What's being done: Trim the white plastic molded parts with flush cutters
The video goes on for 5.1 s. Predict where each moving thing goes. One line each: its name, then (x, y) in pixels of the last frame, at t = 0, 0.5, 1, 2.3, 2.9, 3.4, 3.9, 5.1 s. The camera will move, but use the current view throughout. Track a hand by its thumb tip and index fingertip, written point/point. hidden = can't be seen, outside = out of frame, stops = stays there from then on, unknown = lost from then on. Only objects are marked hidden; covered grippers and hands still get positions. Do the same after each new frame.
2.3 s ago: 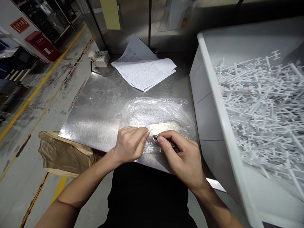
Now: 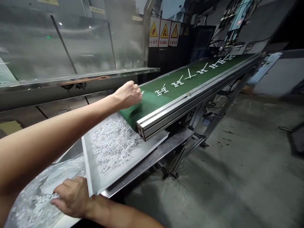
small metal flush cutters: (55, 196) (52, 197) (61, 181) (59, 191) (57, 191) (57, 191) (59, 191) (56, 194)
white plastic molded sprue: (142, 93) (94, 136) (31, 193) (54, 200) (53, 201) (54, 202) stops
right hand: (42, 208)/(56, 194) (43, 208)/(54, 192) (65, 182)/(59, 177) (59, 193)/(54, 191) (59, 194)/(51, 193) (58, 194)/(53, 194) (58, 192)/(55, 194) (56, 195)/(54, 197)

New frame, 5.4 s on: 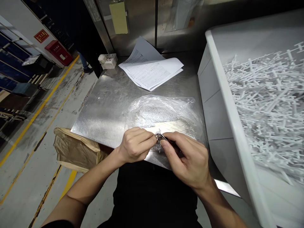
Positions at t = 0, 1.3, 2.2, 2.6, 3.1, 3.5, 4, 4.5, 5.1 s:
small metal flush cutters: (164, 138) (167, 133) (163, 137) (164, 136) (162, 137) (162, 139) (162, 137) (162, 136) (168, 133)
white plastic molded sprue: (157, 141) (148, 129) (151, 132) (152, 132) (151, 129) (152, 129) (153, 129) (154, 131) (154, 132)
left hand: (152, 137)/(155, 143) (147, 130)/(148, 137) (150, 131)/(149, 139) (151, 131)/(150, 137) (149, 129)/(150, 134) (150, 129)/(149, 136) (150, 130)/(151, 133) (151, 130)/(152, 133) (152, 132)/(154, 135)
right hand: (163, 139)/(161, 140) (167, 135)/(164, 134) (163, 138)/(160, 139) (163, 136)/(161, 138) (162, 138)/(160, 139) (161, 140)/(159, 141) (162, 138)/(160, 140) (163, 134)/(163, 142) (168, 134)/(165, 135)

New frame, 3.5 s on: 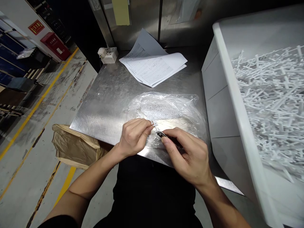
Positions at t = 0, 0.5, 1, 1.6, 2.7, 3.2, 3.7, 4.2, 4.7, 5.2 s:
small metal flush cutters: (165, 136) (165, 135) (165, 133) (171, 130) (169, 135) (167, 134) (169, 129) stops
white plastic molded sprue: (154, 126) (155, 126) (156, 128) (157, 129) (161, 133) (162, 135) (163, 136) (161, 136) (161, 138) (163, 138)
left hand: (152, 127)/(151, 133) (152, 127)/(153, 131) (153, 128)/(154, 131) (154, 129)/(156, 132) (157, 137)/(158, 143) (158, 137)/(155, 145) (161, 137)/(158, 141) (159, 138)/(158, 141) (156, 139)/(157, 143) (159, 139)/(158, 143)
right hand: (164, 137)/(162, 138) (165, 135)/(163, 137) (166, 131)/(165, 139) (172, 132)/(168, 133) (169, 135)/(165, 136) (168, 133)/(165, 136) (171, 129)/(168, 133) (169, 131)/(167, 130) (168, 133)/(167, 131) (169, 131)/(167, 132)

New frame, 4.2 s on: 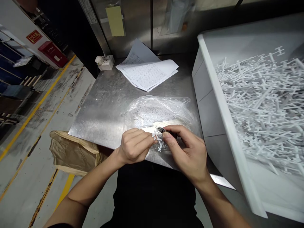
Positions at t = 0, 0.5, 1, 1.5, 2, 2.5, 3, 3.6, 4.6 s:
white plastic molded sprue: (157, 137) (158, 139) (160, 139) (147, 130) (149, 131) (151, 132) (151, 133) (153, 130) (152, 130)
left hand: (156, 140)/(155, 143) (153, 140)/(155, 145) (156, 141)/(155, 145) (148, 130)/(152, 131) (149, 132)/(152, 137) (150, 133)/(151, 139) (150, 133)/(151, 139) (150, 129)/(151, 133) (149, 129)/(152, 132)
right hand: (164, 133)/(162, 131) (164, 135)/(162, 132) (164, 132)/(163, 133) (165, 130)/(164, 127) (164, 136)/(162, 133) (163, 137)/(160, 135) (163, 137)/(160, 136) (165, 133)/(164, 134) (161, 137)/(159, 138)

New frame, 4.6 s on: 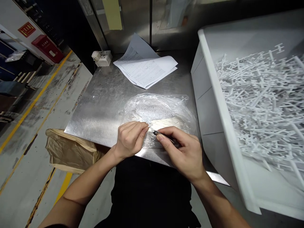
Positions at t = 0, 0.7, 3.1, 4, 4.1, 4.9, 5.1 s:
small metal flush cutters: (160, 134) (169, 127) (151, 130) (159, 132) (162, 131) (165, 130) (162, 133)
right hand: (159, 135)/(157, 136) (169, 128)/(166, 130) (146, 132)/(152, 130) (155, 133)/(154, 132) (158, 133)/(155, 130) (160, 133)/(159, 127) (159, 134)/(156, 131)

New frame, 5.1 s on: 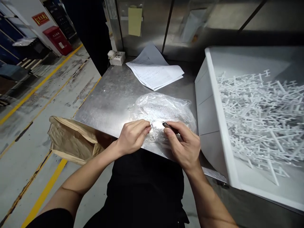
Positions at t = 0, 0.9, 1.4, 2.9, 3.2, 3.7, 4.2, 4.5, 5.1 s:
white plastic molded sprue: (152, 127) (156, 135) (158, 135) (156, 134) (156, 133) (157, 134) (159, 135) (161, 136) (152, 129)
left hand: (150, 128)/(150, 132) (155, 133)/(155, 137) (156, 134)/(156, 138) (156, 133)/(153, 138) (156, 133)/(153, 139) (155, 133)/(153, 140) (156, 133)/(155, 138) (158, 134)/(158, 136) (152, 129)/(156, 130)
right hand: (166, 128)/(163, 125) (163, 129)/(163, 128) (164, 128)/(163, 129) (163, 130)/(161, 131) (162, 130)/(161, 131) (163, 131)/(162, 133) (163, 128)/(162, 133) (164, 126)/(163, 133) (168, 127)/(166, 128)

